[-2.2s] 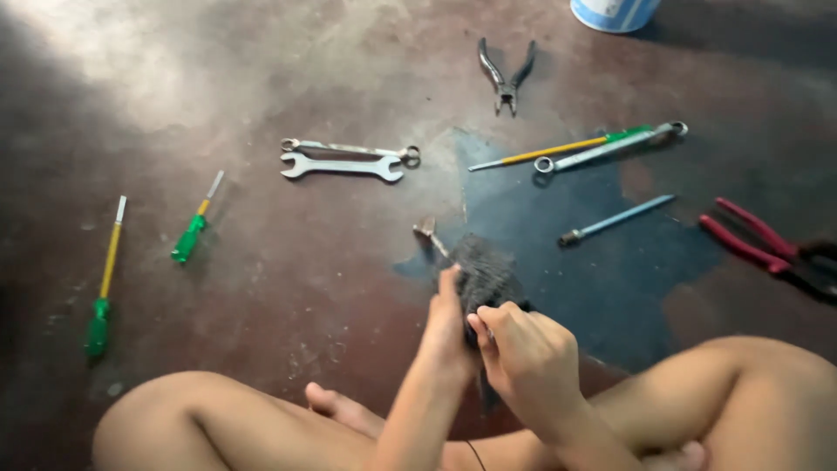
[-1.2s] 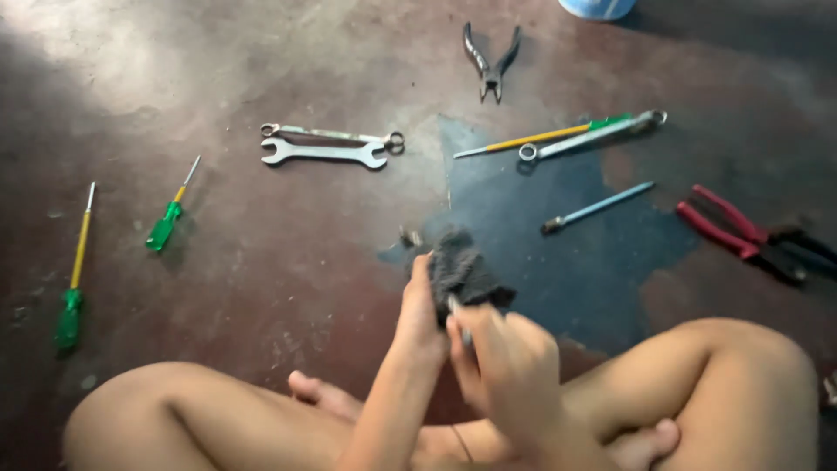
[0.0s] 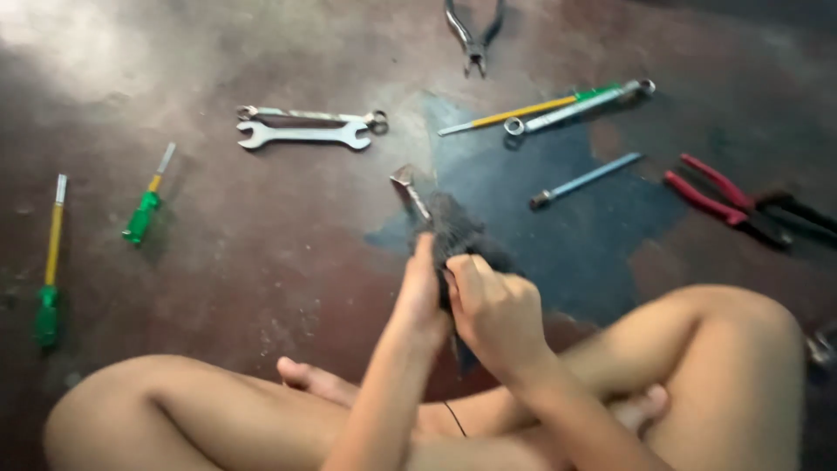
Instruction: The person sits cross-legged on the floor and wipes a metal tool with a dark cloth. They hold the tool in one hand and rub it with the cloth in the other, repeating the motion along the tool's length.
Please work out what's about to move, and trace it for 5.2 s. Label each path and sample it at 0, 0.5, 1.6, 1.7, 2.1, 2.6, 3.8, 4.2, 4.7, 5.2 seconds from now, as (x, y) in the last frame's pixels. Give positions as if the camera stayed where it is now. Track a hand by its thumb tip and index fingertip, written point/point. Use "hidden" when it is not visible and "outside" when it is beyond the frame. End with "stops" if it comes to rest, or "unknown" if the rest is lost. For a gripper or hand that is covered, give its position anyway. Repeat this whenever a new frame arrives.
dark grey cloth: (458, 238) (424, 267) (352, 239) (355, 240) (361, 233) (283, 247) (323, 233) (339, 232) stops
long metal socket wrench with chipped blue paint: (435, 235) (420, 307) (406, 317) (405, 315) (399, 299) (517, 312) (399, 248) (400, 295) (426, 275) (426, 276)
left hand: (423, 234)/(455, 242) (371, 236)/(405, 232) (318, 219)/(340, 218) (324, 215)/(341, 218) (319, 215)/(349, 207) (238, 246)/(261, 220) (275, 222)/(326, 196) (316, 224)/(331, 217) (349, 211)/(356, 239) (291, 228)/(337, 188)
right hand: (450, 285)/(453, 279) (440, 333)/(450, 337) (463, 373)/(455, 372) (469, 379)/(461, 368) (447, 361)/(450, 371) (691, 408)/(662, 345) (481, 303)/(466, 324) (471, 347)/(465, 363) (496, 339)/(496, 331) (501, 336)/(488, 365)

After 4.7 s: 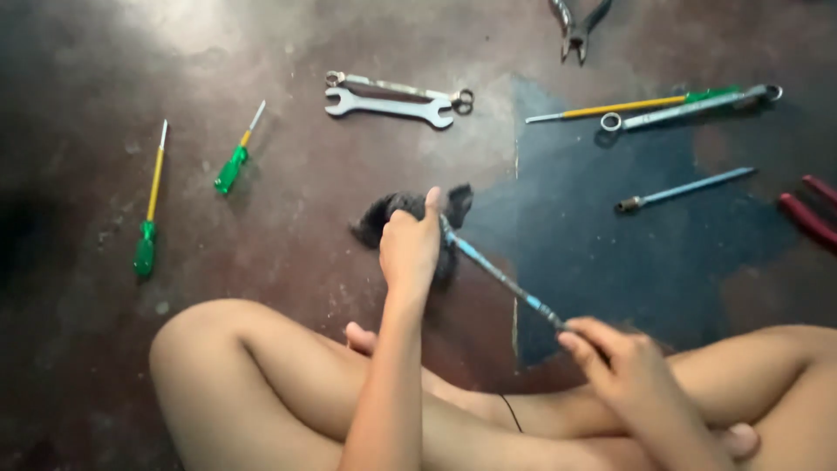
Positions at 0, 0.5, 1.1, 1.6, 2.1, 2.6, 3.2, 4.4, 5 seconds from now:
dark grey cloth: (408, 216) (422, 211) (415, 240) (453, 227) (460, 234) (510, 181) (582, 221) (569, 288) (585, 281)
long metal socket wrench with chipped blue paint: (494, 272) (499, 273) (462, 299) (479, 288) (494, 301) hidden hidden (589, 284) (649, 264)
left hand: (426, 198)/(425, 227) (381, 208)/(428, 173) (354, 221)/(397, 216) (410, 195)/(452, 206) (466, 227)/(493, 248) (553, 254)/(541, 252) (547, 277)/(542, 254) (575, 300)/(561, 275) (573, 294)/(557, 267)
right hand: (562, 347)/(561, 339) (573, 344)/(554, 371) (506, 358)/(521, 358) (504, 361)/(513, 380) (453, 351)/(461, 361) (677, 247)/(646, 234) (651, 187)/(664, 195) (712, 209)/(675, 254) outside/(792, 254)

